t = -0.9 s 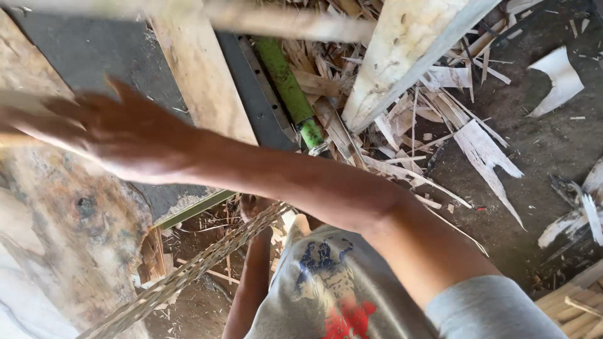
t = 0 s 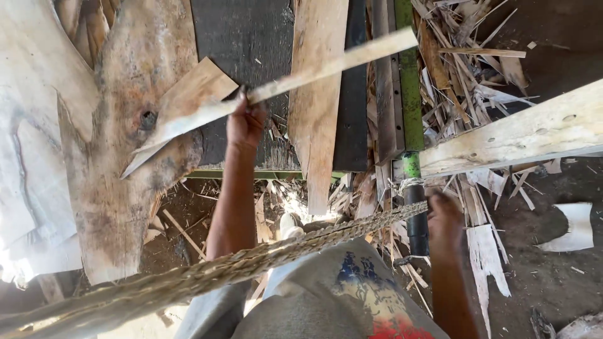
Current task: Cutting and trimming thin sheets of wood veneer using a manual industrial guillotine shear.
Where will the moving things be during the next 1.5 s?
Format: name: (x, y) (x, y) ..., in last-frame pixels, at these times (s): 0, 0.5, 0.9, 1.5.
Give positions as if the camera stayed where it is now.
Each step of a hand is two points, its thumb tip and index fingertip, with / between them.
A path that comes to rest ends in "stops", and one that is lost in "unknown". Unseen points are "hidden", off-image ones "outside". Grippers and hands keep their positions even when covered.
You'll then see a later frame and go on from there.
long brownish veneer piece: (269, 90) (137, 64) (125, 61) (125, 61)
long pale veneer sheet with a notched end: (318, 85) (313, 76) (321, 80) (284, 68)
left hand: (238, 90)/(250, 89) (254, 101)/(256, 99) (289, 88)/(295, 94) (275, 96)/(268, 76)
right hand: (438, 197)/(432, 192) (324, 201)/(327, 191) (339, 204)/(336, 186) (378, 187)/(382, 179)

